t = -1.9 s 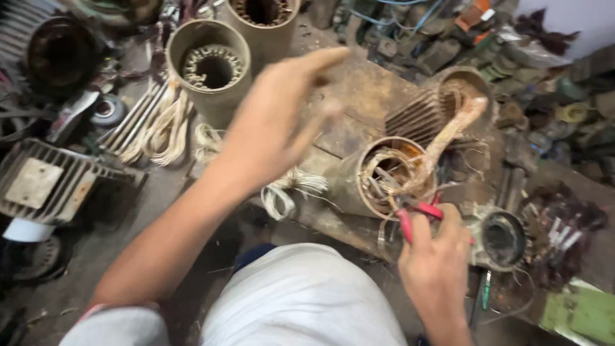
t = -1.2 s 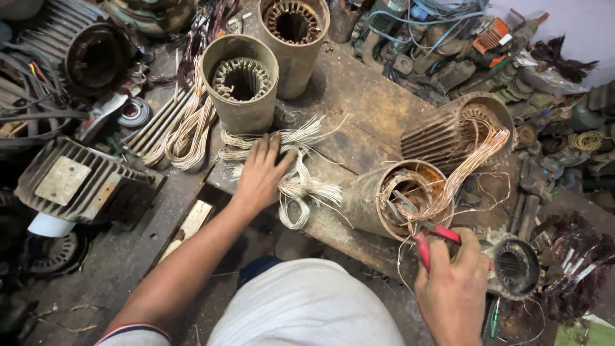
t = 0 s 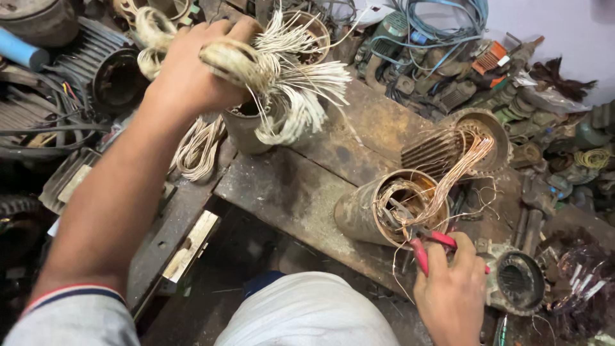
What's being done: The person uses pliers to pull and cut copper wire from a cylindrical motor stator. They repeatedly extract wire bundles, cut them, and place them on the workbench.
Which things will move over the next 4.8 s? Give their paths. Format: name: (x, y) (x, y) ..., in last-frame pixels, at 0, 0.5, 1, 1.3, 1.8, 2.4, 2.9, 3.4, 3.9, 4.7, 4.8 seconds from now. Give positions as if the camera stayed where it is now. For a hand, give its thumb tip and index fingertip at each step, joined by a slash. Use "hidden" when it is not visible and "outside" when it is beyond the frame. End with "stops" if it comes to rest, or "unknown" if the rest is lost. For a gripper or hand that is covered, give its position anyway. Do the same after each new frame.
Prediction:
red-handled pliers: (423, 241) (425, 244) (427, 244) (428, 244) (426, 247) (424, 248) (431, 241) (429, 239) (444, 235) (441, 231) (435, 232)
bunch of white wire coils: (255, 72) (257, 87) (259, 96) (264, 92) (263, 69) (261, 74) (260, 84) (262, 89) stops
copper wire bundle: (455, 175) (455, 175) (455, 175) (455, 175) (455, 175) (455, 175) (455, 175) (455, 175) (427, 159) (391, 140) (379, 135)
left hand: (254, 80)/(251, 38) (243, 114)/(257, 34) (242, 118)/(264, 58) (247, 113)/(268, 42) (243, 82)/(240, 45) (253, 103)/(233, 84) (265, 123)/(240, 36) (260, 125)/(232, 34) (464, 224)/(457, 197) (471, 198)/(436, 171) (464, 198)/(436, 171)
right hand: (421, 268)/(430, 248) (420, 263)/(432, 249) (420, 266)/(433, 248) (423, 266)/(433, 247) (424, 268)/(434, 246) (420, 262)/(433, 249) (424, 257)/(436, 244) (425, 261)/(442, 241) (458, 266)/(466, 224) (454, 280)/(478, 279) (454, 290)/(472, 288)

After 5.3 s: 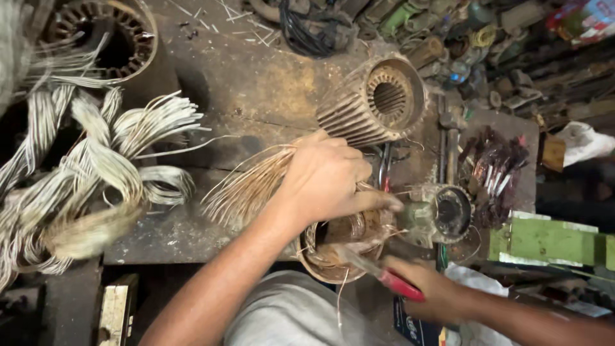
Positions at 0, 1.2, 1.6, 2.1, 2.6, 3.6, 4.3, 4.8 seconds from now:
red-handled pliers: (386, 277) (378, 270) (332, 229) outside outside outside outside outside
smooth cylindrical stator with copper windings: (341, 240) (340, 260) (340, 260) (340, 260) (340, 260) (340, 260) (340, 260) (342, 248)
copper wire bundle: (264, 178) (346, 203) (440, 228) (548, 257) (552, 277) (435, 212) (391, 188) (391, 188)
left hand: (390, 214)/(347, 190) (410, 257)/(391, 248) unknown
right hand: (397, 307)/(378, 274) (373, 274)/(368, 263) (322, 231)/(321, 224) (547, 263)/(531, 211) (568, 282)/(538, 252) (438, 232)/(459, 214) (307, 242)/(315, 217) (429, 307)/(413, 298)

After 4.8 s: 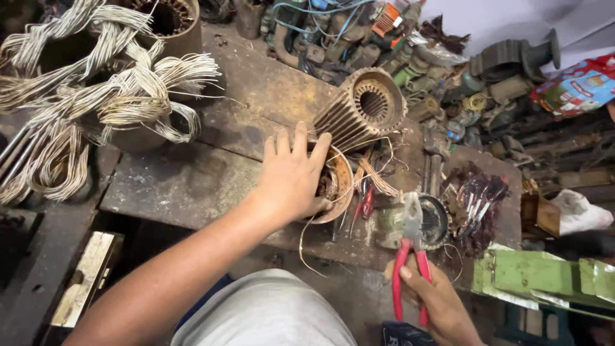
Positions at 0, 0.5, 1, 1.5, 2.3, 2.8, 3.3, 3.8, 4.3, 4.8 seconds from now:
red-handled pliers: (411, 252) (360, 216) (305, 178) (335, 207) (373, 264) (430, 289) (380, 238) (373, 258) (428, 295) (464, 313)
smooth cylindrical stator with copper windings: (322, 183) (321, 182) (315, 187) (318, 190) (321, 191) (329, 202) (326, 201) (326, 201) (320, 194) (327, 197)
left hand: (323, 205)/(326, 128) (316, 184)/(330, 132) (348, 130)/(328, 118) (346, 138)/(333, 119) (347, 128)/(340, 109) (355, 172)/(327, 175) (419, 254)/(401, 230) (376, 274)/(376, 252) (355, 192)/(326, 213) (309, 188)/(315, 206)
right hand: (401, 270)/(389, 268) (375, 265)/(380, 272) (344, 225)/(381, 241) (372, 284)/(370, 255) (343, 273)/(345, 235) (374, 244)/(347, 238) (340, 247)/(315, 229) (331, 256)/(321, 233) (344, 246)/(345, 255) (383, 237)/(385, 209)

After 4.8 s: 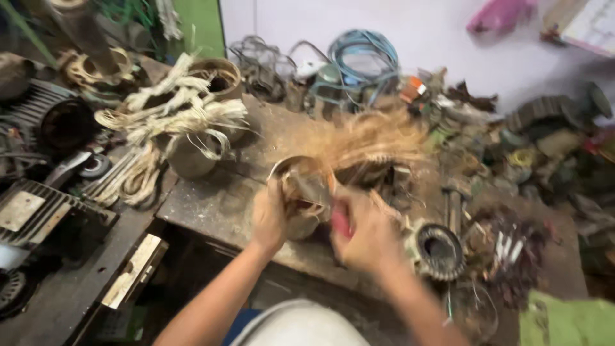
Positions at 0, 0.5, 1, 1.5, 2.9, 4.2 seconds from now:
red-handled pliers: (336, 213) (355, 228) (299, 201) (318, 217) (323, 257) (326, 249)
copper wire bundle: (365, 142) (299, 151) (267, 138) (259, 127) (319, 127) (451, 204)
left hand: (276, 175)/(288, 200) (325, 117)/(323, 145) (325, 150)/(352, 146) (337, 171)/(331, 167) (346, 189)/(330, 190) (421, 163)/(409, 166)
right hand: (338, 221)/(339, 194) (356, 242)/(374, 212) (311, 233)/(329, 198) (323, 241)/(340, 247) (314, 264)/(311, 265) (463, 200)/(437, 203)

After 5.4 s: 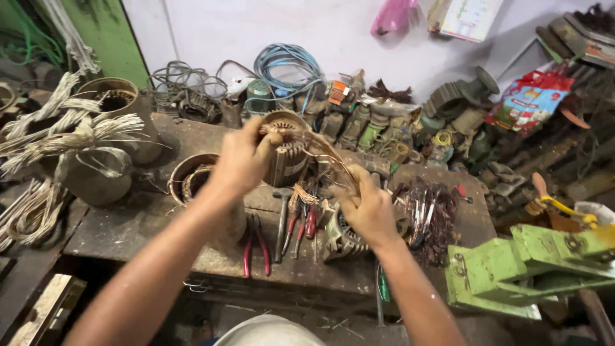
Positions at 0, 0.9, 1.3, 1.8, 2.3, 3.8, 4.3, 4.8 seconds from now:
smooth cylindrical stator with copper windings: (207, 192) (207, 192) (207, 192) (207, 192) (207, 192) (222, 200) (216, 196) (236, 203)
copper wire bundle: (317, 149) (360, 260) (356, 226) (314, 182) stops
red-handled screwdriver: (311, 218) (311, 218) (311, 218) (311, 218) (311, 218) (307, 224) (312, 249) (247, 212)
left hand: (279, 133)/(275, 131) (308, 267)/(324, 227) (298, 212)/(322, 171) (113, 245)/(99, 212) (183, 210)/(202, 187) (235, 221)/(218, 217) (202, 162)/(196, 160) (240, 150)/(235, 146)
right hand: (336, 189)/(352, 166) (394, 234)/(370, 227) (358, 220)/(355, 213) (310, 203)/(311, 184) (262, 287)/(263, 273) (299, 231)/(307, 223) (333, 295)/(335, 266) (289, 234)/(296, 220)

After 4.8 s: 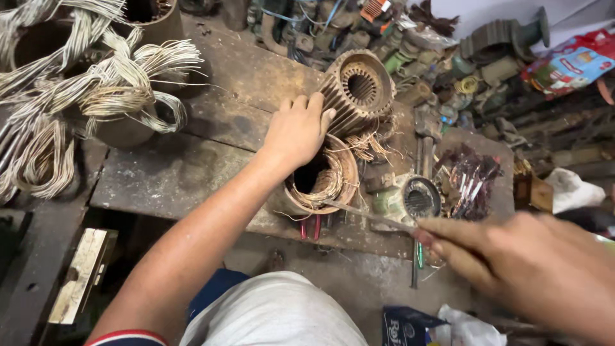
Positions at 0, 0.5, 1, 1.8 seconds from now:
smooth cylindrical stator with copper windings: (319, 178) (319, 175) (322, 176) (338, 169)
red-handled screwdriver: (389, 223) (356, 226) (337, 245) (368, 188)
left hand: (330, 114)/(317, 103) (328, 115)/(319, 104) (327, 111)/(322, 98) (380, 176)/(332, 124)
right hand: (442, 255)/(427, 226) (385, 294)/(379, 252) (325, 261)/(342, 253) (358, 225)/(361, 207)

